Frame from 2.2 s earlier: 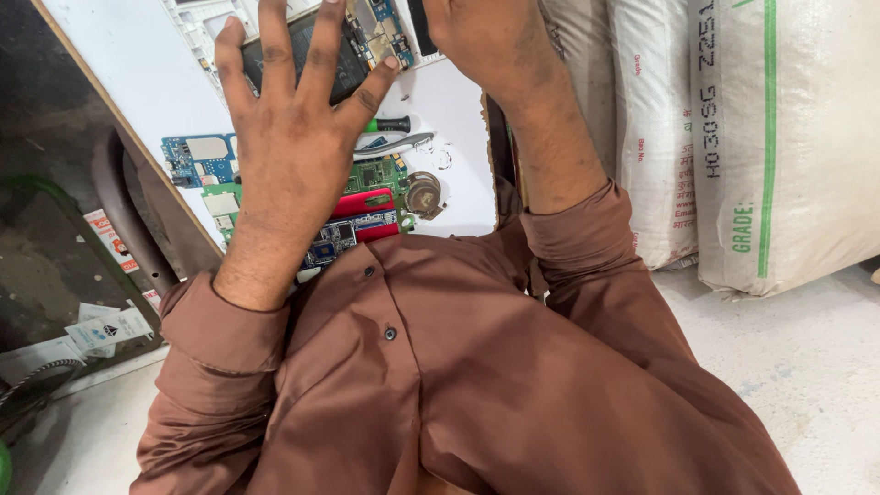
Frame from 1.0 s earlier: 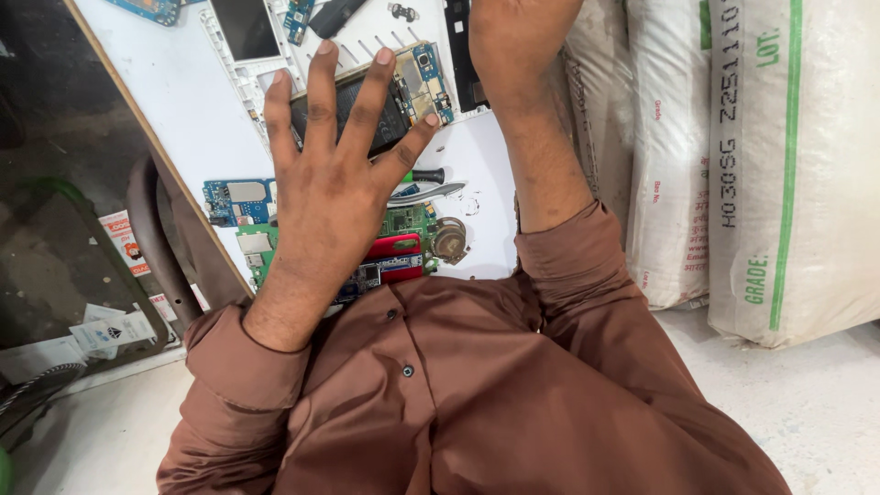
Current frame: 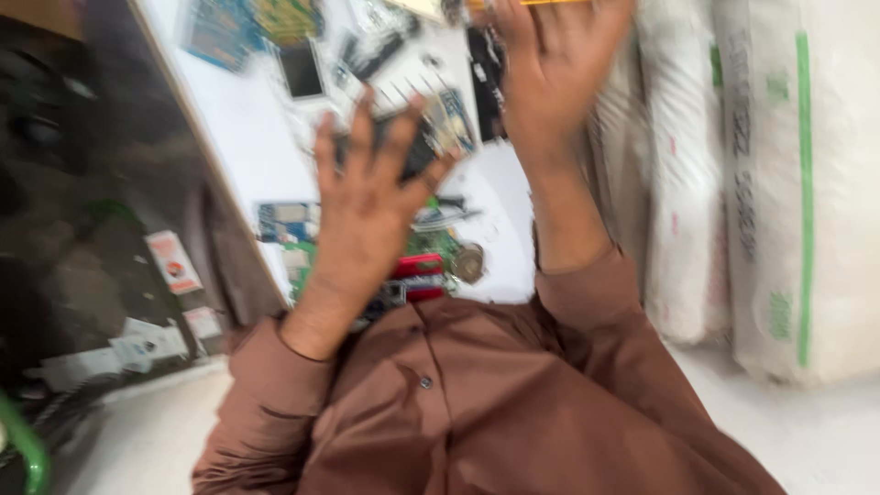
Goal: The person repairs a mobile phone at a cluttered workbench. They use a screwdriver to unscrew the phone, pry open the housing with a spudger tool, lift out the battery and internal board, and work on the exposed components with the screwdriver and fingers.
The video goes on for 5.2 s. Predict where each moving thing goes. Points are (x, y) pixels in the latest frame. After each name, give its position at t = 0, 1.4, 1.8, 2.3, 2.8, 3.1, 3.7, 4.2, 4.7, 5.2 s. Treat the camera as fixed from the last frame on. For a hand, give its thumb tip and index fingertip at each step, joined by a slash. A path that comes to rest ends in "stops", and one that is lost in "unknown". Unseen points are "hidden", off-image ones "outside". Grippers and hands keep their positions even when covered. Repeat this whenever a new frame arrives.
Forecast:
opened gold smartphone: (395, 142) (434, 254) (421, 244) (421, 249) (409, 244) (402, 234) (398, 252) (412, 231) (418, 216) (420, 213)
orange screwdriver with round magnet: (529, 3) (524, 256) (513, 250) (513, 253) (511, 241) (509, 229) (544, 203) (541, 203) (547, 194) (572, 200)
left hand: (404, 183)/(451, 152) (463, 275)/(459, 271) (450, 267)/(444, 266) (450, 270)/(444, 271) (442, 273)/(439, 267) (438, 271)/(436, 262) (444, 273)/(430, 246) (437, 265)/(426, 232) (426, 250)/(408, 205) (430, 250)/(410, 191)
right hand: (507, 14)/outside (515, 258)/(559, 224) (501, 252)/(546, 218) (501, 254)/(546, 223) (497, 242)/(543, 218) (500, 233)/(545, 200) (544, 209)/(583, 163) (535, 211)/(588, 160) (540, 200)/(591, 147) (574, 196)/(635, 139)

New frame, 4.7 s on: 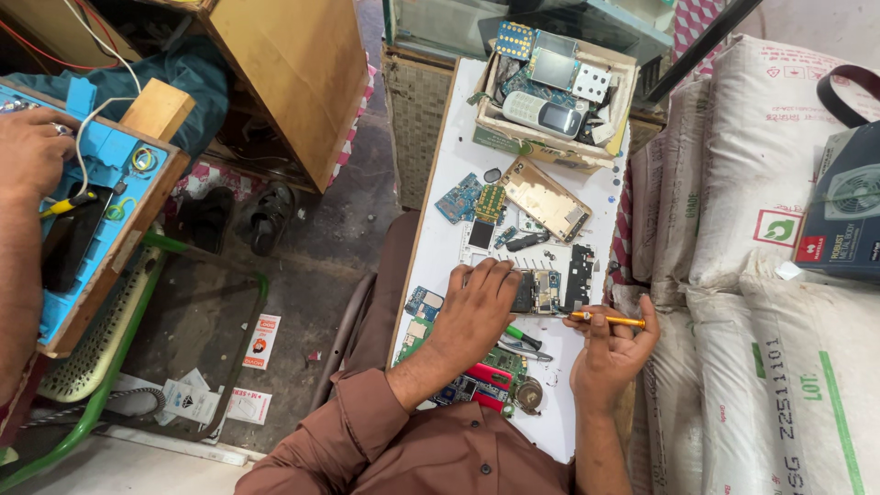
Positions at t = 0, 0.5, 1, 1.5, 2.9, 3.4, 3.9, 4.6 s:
opened gold smartphone: (517, 289) (520, 286) (521, 348) (520, 295) (519, 302) (515, 304) (511, 309) (509, 314)
orange screwdriver with round magnet: (606, 319) (625, 320) (627, 339) (625, 338) (612, 335) (596, 325) (589, 329) (583, 335)
left hand: (511, 321)/(516, 274) (514, 322)/(523, 264) (514, 379)/(536, 325) (514, 325)/(530, 275) (524, 331)/(539, 325) (522, 329)/(535, 327) (521, 337)/(536, 331) (519, 343)/(534, 337)
right hand: (601, 317)/(642, 298) (627, 309)/(673, 297) (629, 337)/(669, 323) (626, 338)/(668, 325) (598, 331)/(656, 326) (584, 320)/(633, 309) (576, 322)/(620, 309) (573, 325)/(614, 314)

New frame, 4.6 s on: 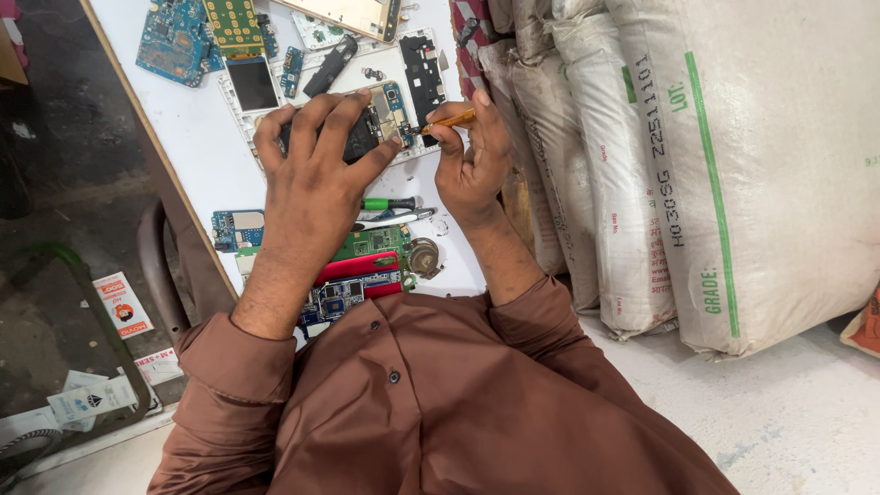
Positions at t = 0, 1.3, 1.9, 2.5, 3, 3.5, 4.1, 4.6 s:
opened gold smartphone: (345, 132) (339, 139) (338, 138) (337, 143) (329, 136) (325, 131) (324, 125) (321, 123)
orange screwdriver with round magnet: (450, 121) (417, 118) (410, 124) (412, 138) (401, 126) (403, 118) (404, 114) (411, 112)
left hand: (376, 166)/(391, 150) (373, 168)/(389, 153) (370, 172)/(386, 156) (351, 178)/(382, 154) (342, 171)/(376, 149) (344, 168)/(376, 147) (346, 159)/(377, 140) (346, 159)/(375, 139)
right hand: (432, 111)/(479, 71) (401, 128)/(412, 85) (403, 129)/(406, 80) (403, 140)/(412, 105) (411, 132)/(411, 96) (404, 136)/(412, 93) (407, 130)/(406, 84) (403, 122)/(411, 74)

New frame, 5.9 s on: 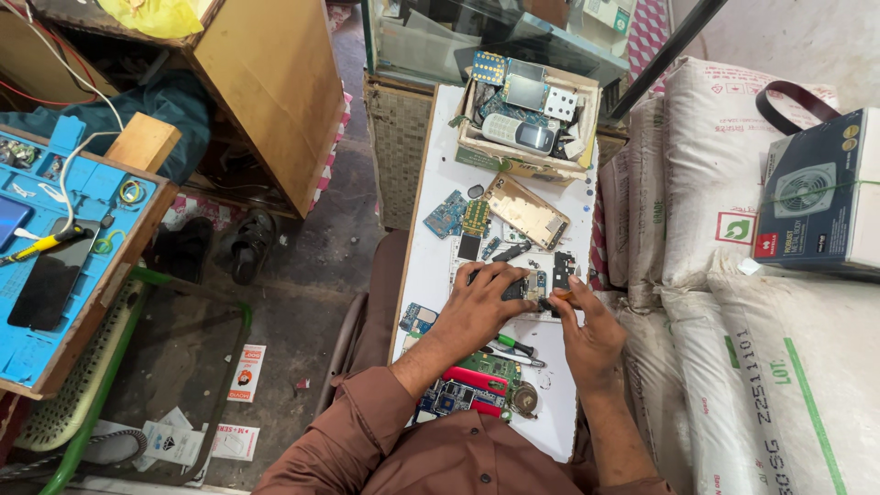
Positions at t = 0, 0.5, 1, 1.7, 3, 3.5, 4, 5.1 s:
opened gold smartphone: (506, 283) (506, 281) (506, 283) (504, 268) (517, 300) (525, 284) (518, 277) (521, 293)
orange screwdriver with round magnet: (561, 294) (555, 291) (557, 293) (557, 278) (610, 348) (606, 334) (603, 328) (622, 319)
left hand: (511, 312)/(531, 307) (510, 309)/(531, 305) (510, 311)/(531, 305) (507, 296)/(529, 289) (529, 324)/(547, 314) (530, 306)/(553, 287) (531, 305)/(546, 271) (528, 319)/(545, 301)
right hand: (556, 301)/(573, 276) (559, 297)/(561, 271) (560, 298)/(570, 276) (557, 285)/(571, 260) (612, 331)/(656, 310) (605, 326)/(644, 308) (600, 326)/(643, 307) (614, 304)/(671, 292)

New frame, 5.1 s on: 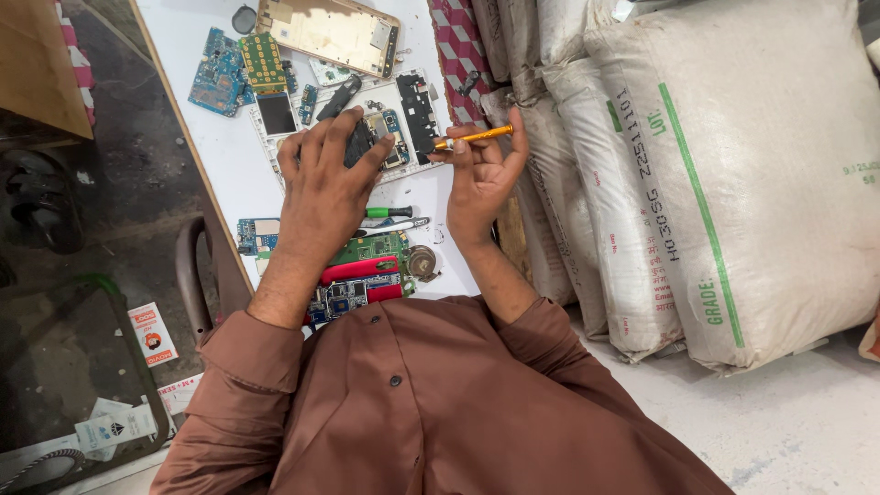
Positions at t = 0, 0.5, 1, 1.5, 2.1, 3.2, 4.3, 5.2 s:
opened gold smartphone: (355, 146) (353, 154) (352, 158) (354, 164) (360, 162) (376, 159) (407, 242) (400, 297)
orange screwdriver with round magnet: (473, 138) (462, 123) (458, 121) (443, 92) (482, 157) (489, 156) (492, 156) (485, 156)
left hand: (377, 174)/(387, 145) (378, 185)/(384, 150) (378, 189)/(383, 153) (378, 193)/(378, 150) (385, 183)/(396, 165) (391, 193)/(391, 126) (423, 267)/(394, 179) (426, 322)/(364, 224)
right hand: (458, 122)/(520, 81) (444, 97)/(516, 53) (443, 96)/(507, 57) (426, 69)/(495, 16) (470, 144)/(522, 113) (479, 148)/(528, 116) (483, 152)/(530, 124) (478, 154)/(522, 128)

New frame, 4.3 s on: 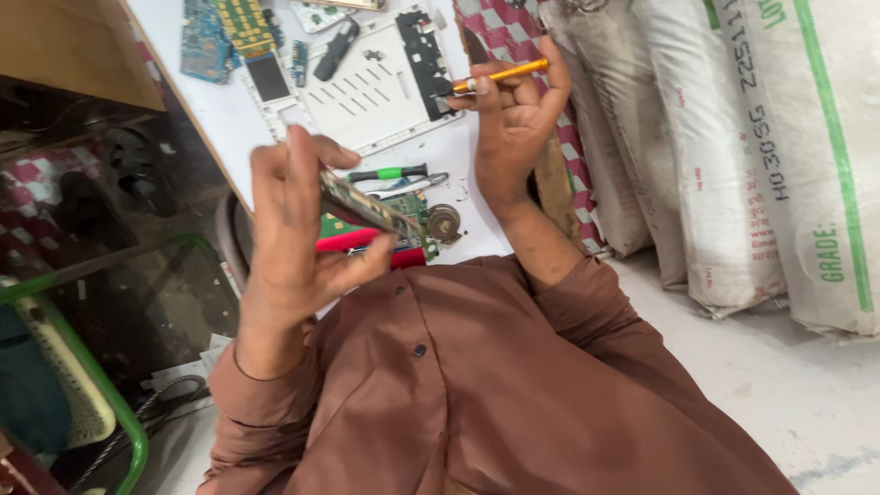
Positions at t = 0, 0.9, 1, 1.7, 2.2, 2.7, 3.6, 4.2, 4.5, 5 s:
opened gold smartphone: (355, 203) (327, 278) (324, 280) (326, 283) (327, 276) (332, 264) (318, 247) (327, 258) (325, 262) (320, 263)
orange screwdriver with round magnet: (496, 76) (488, 77) (490, 78) (491, 78) (490, 77) (488, 71) (534, 329) (508, 321) (503, 314) (504, 306)
left hand: (396, 229)/(302, 128) (387, 298)/(234, 198) (383, 301)/(231, 198) (379, 300)/(239, 197) (381, 299)/(245, 185) (381, 290)/(259, 173) (400, 268)/(243, 256) (401, 281)/(273, 298) (382, 280)/(286, 312) (395, 286)/(272, 297)
right hand: (482, 71)/(547, 23) (478, 75)/(536, 30) (478, 75)/(538, 30) (478, 76)/(537, 34) (478, 77)/(535, 32) (477, 69)/(535, 23) (498, 312)/(658, 345) (483, 327)/(603, 328) (485, 317)/(592, 323) (512, 313)/(587, 306)

